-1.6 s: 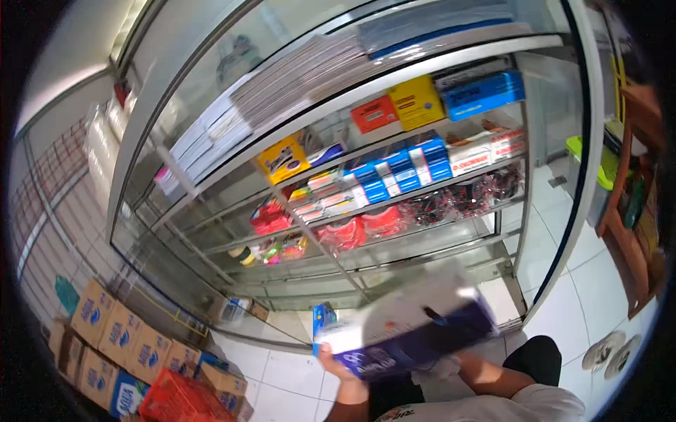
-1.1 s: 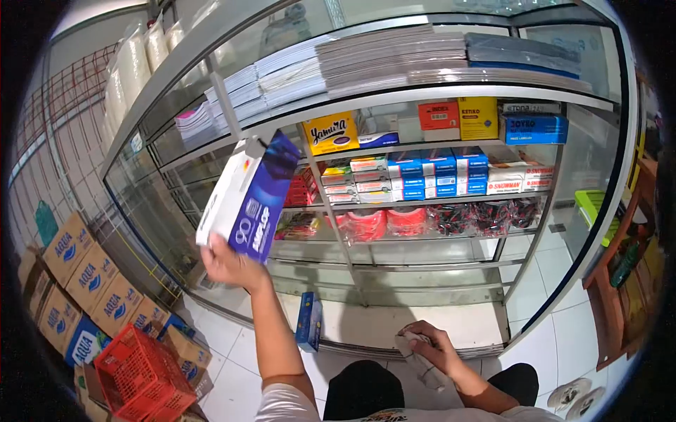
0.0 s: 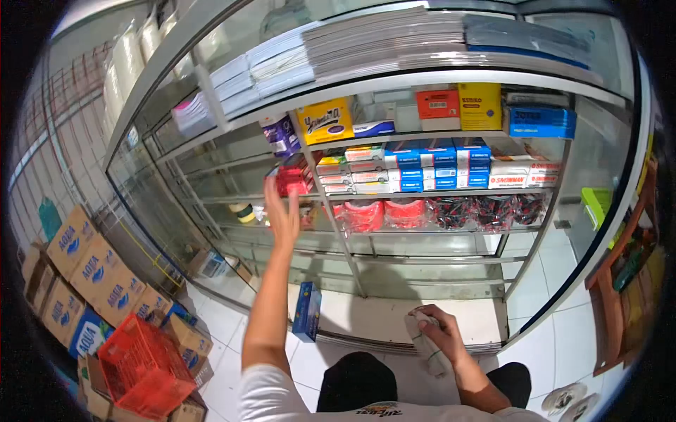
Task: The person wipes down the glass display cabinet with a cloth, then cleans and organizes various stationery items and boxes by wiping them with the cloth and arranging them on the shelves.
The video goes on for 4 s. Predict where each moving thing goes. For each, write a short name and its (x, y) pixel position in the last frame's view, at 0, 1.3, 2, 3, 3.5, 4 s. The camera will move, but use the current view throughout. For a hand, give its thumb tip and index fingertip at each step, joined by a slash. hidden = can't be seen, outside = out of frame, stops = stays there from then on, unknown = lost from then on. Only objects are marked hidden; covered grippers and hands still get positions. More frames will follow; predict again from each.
blue Paperline envelope box: (306, 311) (426, 306) (441, 322) (222, 185) (246, 135) (256, 134)
white wiping cloth: (427, 342) (436, 318) hidden (414, 372) (425, 365) (431, 364)
left hand: (296, 192)/(275, 179) (390, 345)/(373, 330) (373, 332)/(389, 318) (200, 203)/(198, 207) (249, 123)/(247, 132) (264, 132)/(264, 142)
right hand: (420, 326)/(415, 314) (415, 333)/(420, 313) (454, 329)/(442, 318) (417, 364)/(405, 348) (427, 359)/(418, 343) (432, 356)/(424, 341)

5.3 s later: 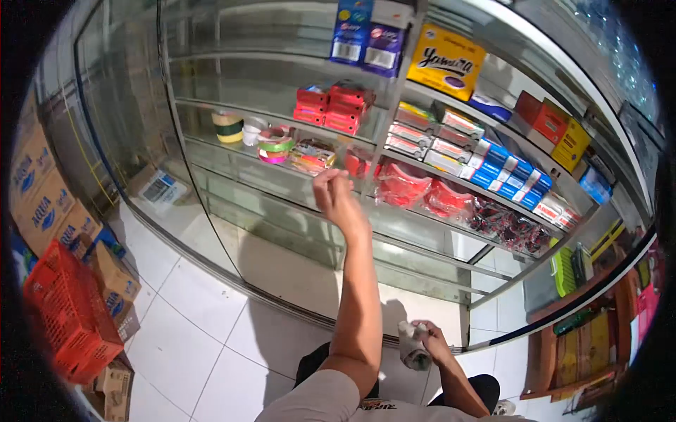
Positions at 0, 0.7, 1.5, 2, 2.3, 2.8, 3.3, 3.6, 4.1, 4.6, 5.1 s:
stack of red stationery boxes: (333, 108) (333, 108) (341, 105) (348, 110) (342, 109) (342, 117) (327, 136) (276, 239) (276, 278) (285, 277) (365, 266)
white wiping cloth: (413, 345) (435, 307) (427, 325) (427, 328) (434, 329) (431, 330) (432, 328) (431, 324) (427, 325) (439, 323) (450, 313)
left hand: (337, 182)/(334, 174) (391, 178)/(386, 167) (354, 129)/(295, 97) (337, 88)/(339, 111) (324, 95)/(331, 109) (310, 104)/(313, 115) (281, 138)/(281, 138) (249, 260)/(238, 242) (263, 289)/(250, 282) (279, 292)/(261, 291) (441, 181)/(436, 150)
right hand: (419, 337)/(413, 326) (440, 302)/(427, 282) (429, 324)/(418, 311) (431, 328)/(416, 316) (437, 328)/(422, 313) (434, 330)/(419, 318) (434, 328)/(422, 316) (432, 323)/(420, 309) (428, 324)/(417, 312) (437, 322)/(427, 308) (451, 310)/(441, 295)

